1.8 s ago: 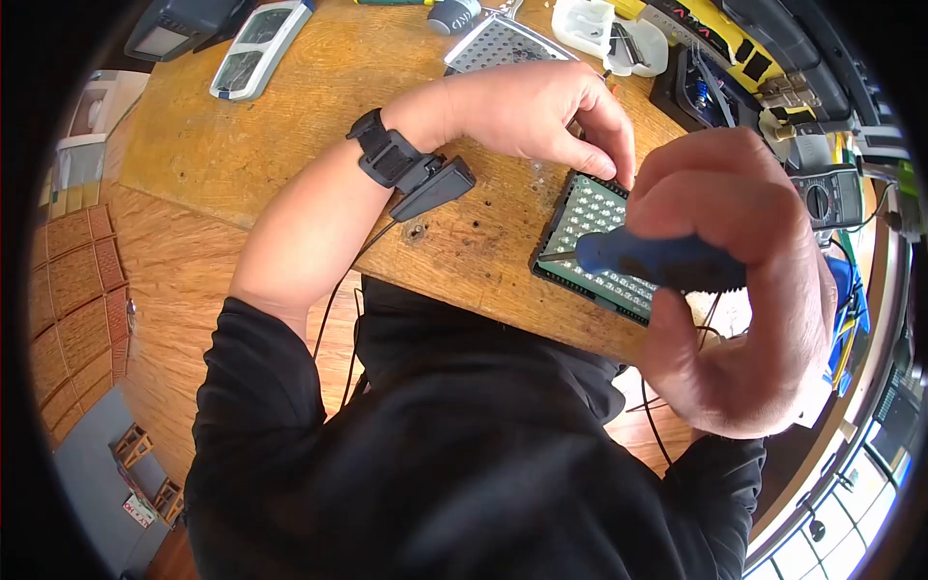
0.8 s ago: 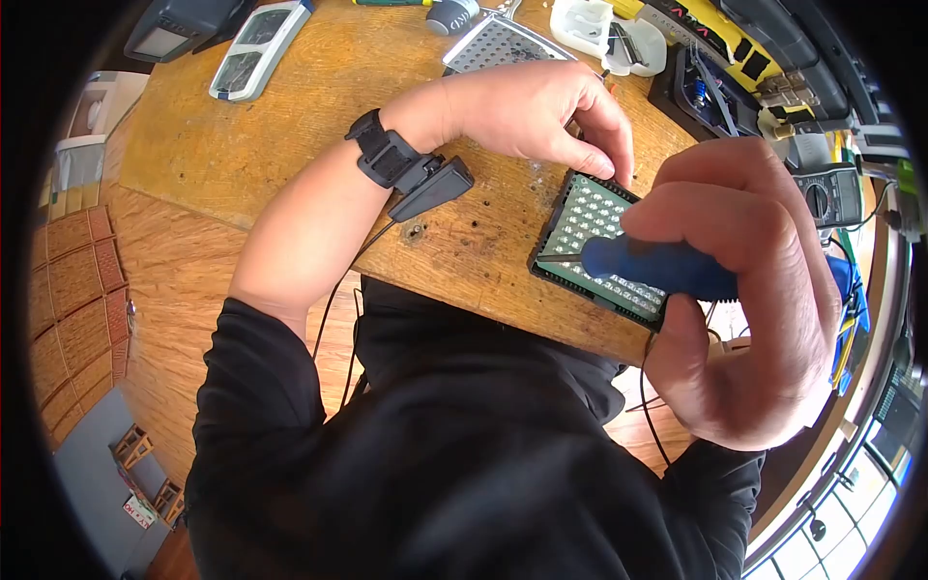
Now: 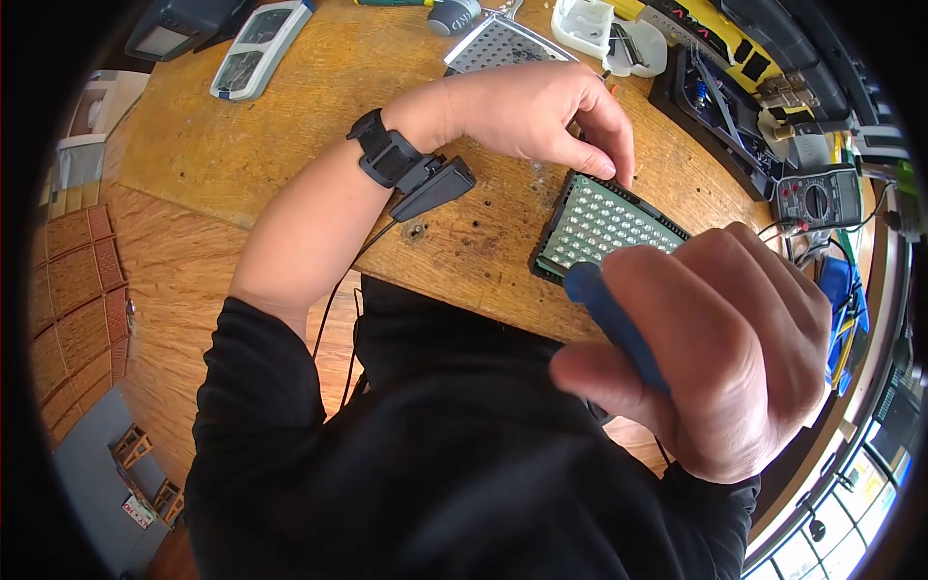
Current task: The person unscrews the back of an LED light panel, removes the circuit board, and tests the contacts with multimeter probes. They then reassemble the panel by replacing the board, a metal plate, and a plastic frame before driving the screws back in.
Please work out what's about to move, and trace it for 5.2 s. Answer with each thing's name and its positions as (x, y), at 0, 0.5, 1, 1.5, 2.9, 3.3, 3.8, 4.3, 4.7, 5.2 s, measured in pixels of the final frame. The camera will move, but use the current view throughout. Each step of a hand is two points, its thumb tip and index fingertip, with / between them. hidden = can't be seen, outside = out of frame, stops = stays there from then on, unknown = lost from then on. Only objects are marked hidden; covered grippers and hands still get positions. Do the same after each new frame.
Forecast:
blue-handled screwdriver: (606, 310) (660, 295) (648, 288) (635, 305) (770, 97) (753, 224) (788, 363) (771, 334) stops
green LED circuit board: (616, 244) (616, 244) (616, 244) (616, 244) (616, 244) (616, 244) (679, 302) (670, 297) (676, 302) (674, 304)
black plastic panel housing: (616, 246) (616, 246) (616, 246) (616, 246) (616, 246) (616, 246) (681, 305) (673, 299) (678, 304) (677, 306)
left hand: (604, 177)/(616, 179) (605, 177)/(617, 180) (609, 179)/(620, 182) (609, 178)/(620, 180) (619, 184)/(633, 181) (614, 198)/(630, 186) (575, 315)/(675, 209) (578, 308)/(673, 212) (580, 307)/(678, 218) (577, 303)/(678, 223)
right hand: (543, 377)/(610, 242) (586, 351)/(581, 297) (595, 312)/(662, 217) (598, 350)/(599, 248) (791, 122)/(812, 124) (757, 243)/(783, 244) (795, 360)/(821, 366) (759, 328)/(802, 331) (776, 327)/(802, 333) (793, 311)/(808, 321)

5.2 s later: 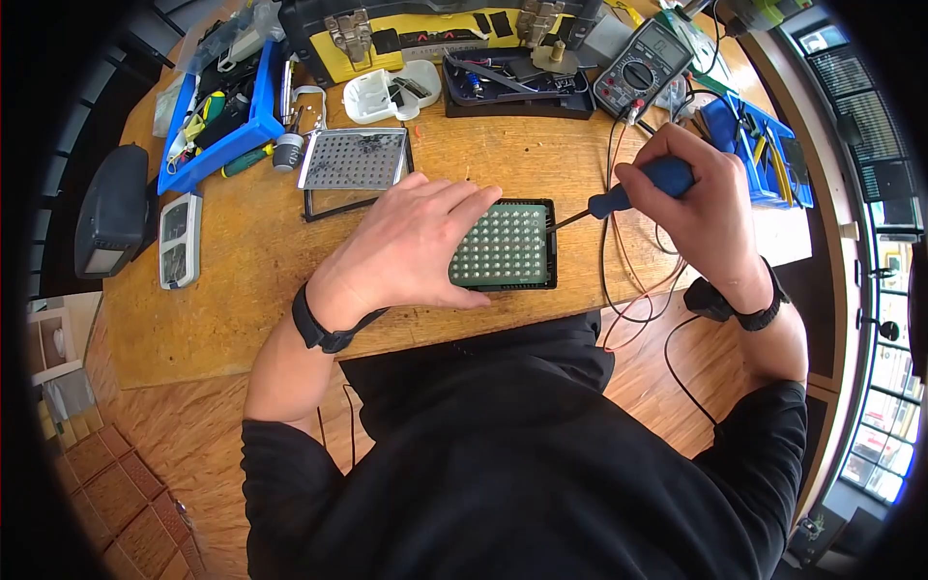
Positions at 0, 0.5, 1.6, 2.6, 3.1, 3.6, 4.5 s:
blue-handled screwdriver: (616, 199) (607, 205) (647, 189) (619, 250) (612, 283) (603, 280) (586, 268)
right hand: (619, 173)/(646, 168) (607, 202)/(629, 174) (648, 209)/(676, 170) (614, 258)/(640, 222) (606, 339)/(627, 275) (635, 341)/(624, 290) (618, 303)/(579, 267)

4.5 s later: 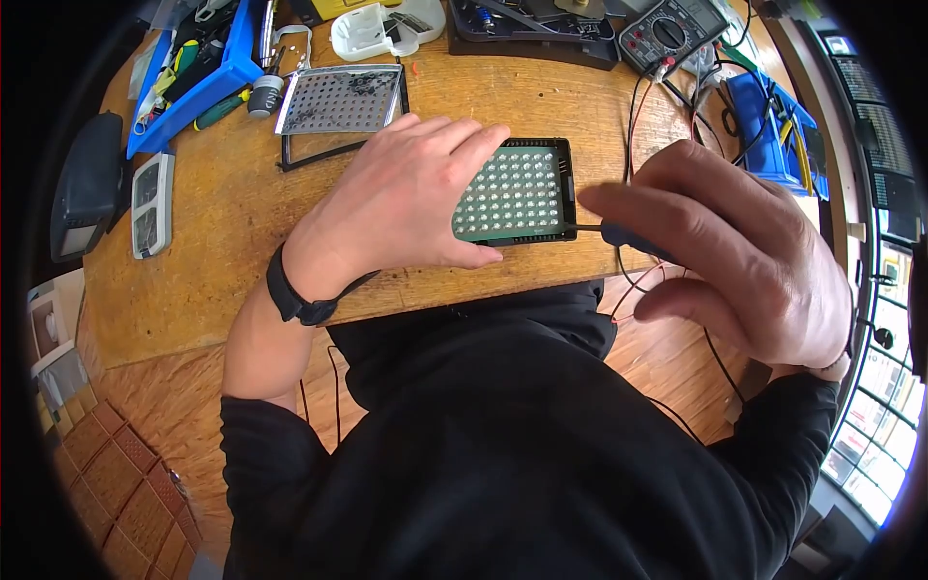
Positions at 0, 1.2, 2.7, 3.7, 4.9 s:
blue-handled screwdriver: (624, 236) (616, 232) (637, 233) hidden (429, 273)
left hand: (480, 243)/(503, 130) (411, 271)/(487, 124) (441, 255)/(411, 142) (460, 259)/(419, 148) (461, 270)/(425, 167)
right hand: (655, 282)/(618, 234) (646, 302)/(633, 226) (654, 258)/(661, 188) unknown

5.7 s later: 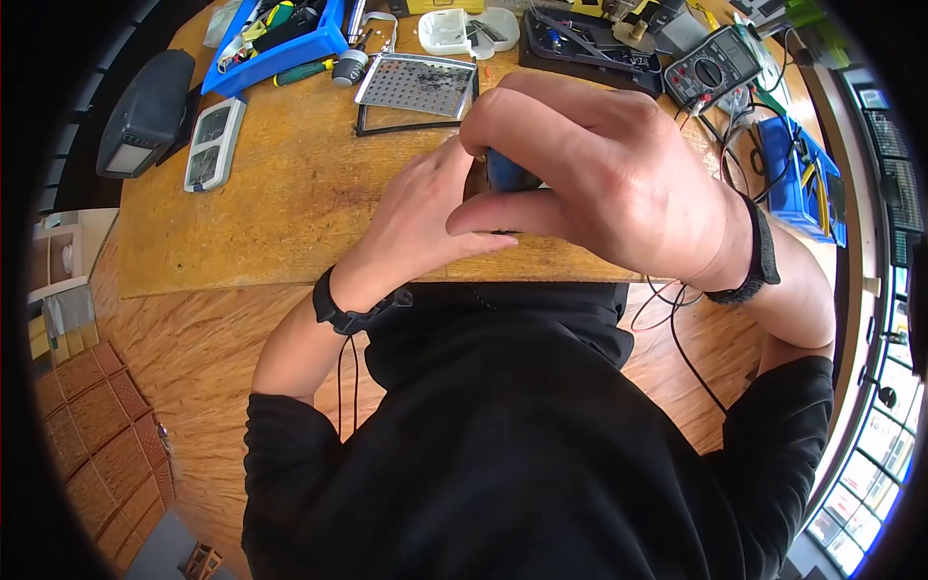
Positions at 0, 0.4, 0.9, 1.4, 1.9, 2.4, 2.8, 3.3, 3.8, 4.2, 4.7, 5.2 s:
blue-handled screwdriver: (506, 174) (490, 176) (490, 197) hidden hidden hidden (552, 142) (531, 103) (531, 104) (531, 107) (532, 106) (514, 94)
left hand: (509, 242)/(487, 151) (512, 244)/(486, 163) (504, 221)/(499, 151) (508, 234)/(493, 142) (507, 238)/(495, 153) (511, 231)/(494, 151) (506, 236)/(488, 129) stops
right hand: (480, 226)/(475, 147) (454, 244)/(469, 148) (470, 240)/(477, 166) (521, 227)/(493, 183) (544, 201)/(496, 162) (563, 224)/(524, 177) (580, 162)/(540, 109) (545, 108)/(518, 56) (544, 111)/(517, 58) (544, 116)/(517, 63) (544, 114)/(518, 62) (537, 112)/(500, 50)

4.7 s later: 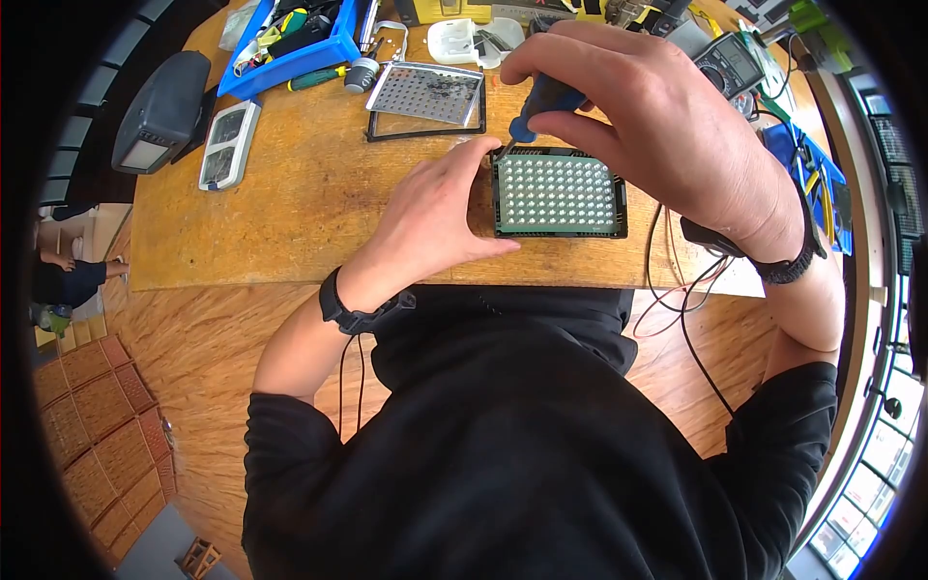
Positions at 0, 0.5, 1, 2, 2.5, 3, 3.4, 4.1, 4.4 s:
blue-handled screwdriver: (532, 115) (514, 103) (510, 116) (573, 103) (636, 171) (623, 176) stops
left hand: (508, 240)/(493, 140) (509, 240)/(494, 141) (508, 239)/(493, 140) (505, 239)/(493, 135) (564, 214)/(575, 158) (580, 215)/(586, 166) (603, 175)/(603, 159) (608, 169)/(609, 166) (615, 166)/(615, 162)
right hand: (540, 121)/(514, 72) (534, 120)/(498, 61) (528, 121)/(485, 87) (620, 107)/(596, 71) (670, 198)/(679, 182) (613, 248)/(644, 154) (603, 245)/(634, 149) stops

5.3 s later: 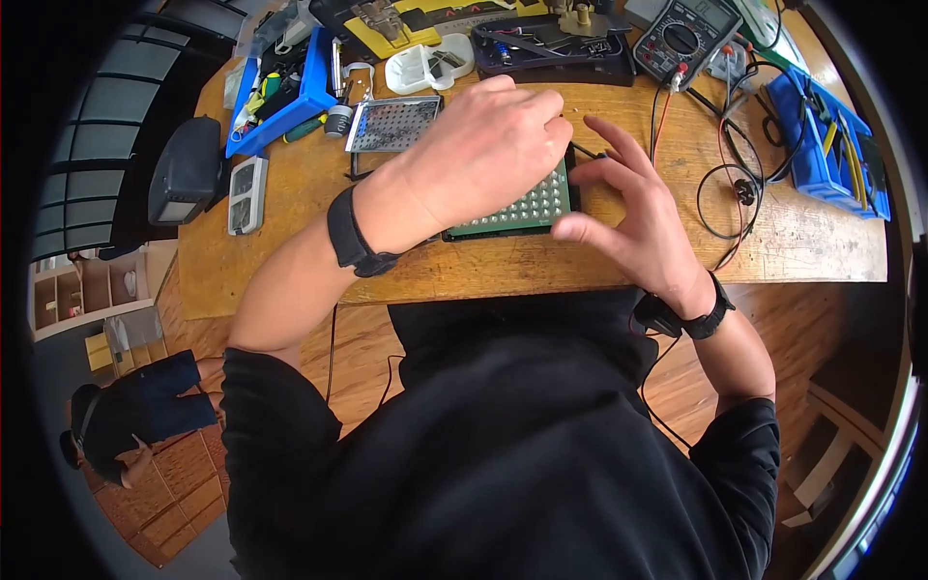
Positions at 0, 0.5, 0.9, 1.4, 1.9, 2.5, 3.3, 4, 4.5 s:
blue-handled screwdriver: (616, 171) (616, 171) (616, 171) (616, 171) (616, 171) (616, 171) (624, 158) (563, 158) (517, 144)
green LED circuit board: (508, 197) (511, 186) (501, 189) (500, 187) (496, 188) (485, 200) (485, 200) (489, 206) hidden
left hand: (542, 145)/(544, 136) (487, 228)/(485, 113) (470, 255)/(453, 159) unknown
right hand: (552, 230)/(577, 165) (555, 185)/(570, 186) (541, 176)/(560, 180) (549, 171)/(571, 177) (548, 172)/(574, 178) (576, 165)/(588, 131) (627, 182)/(628, 156) (504, 168)/(524, 116) (421, 156)/(438, 111)

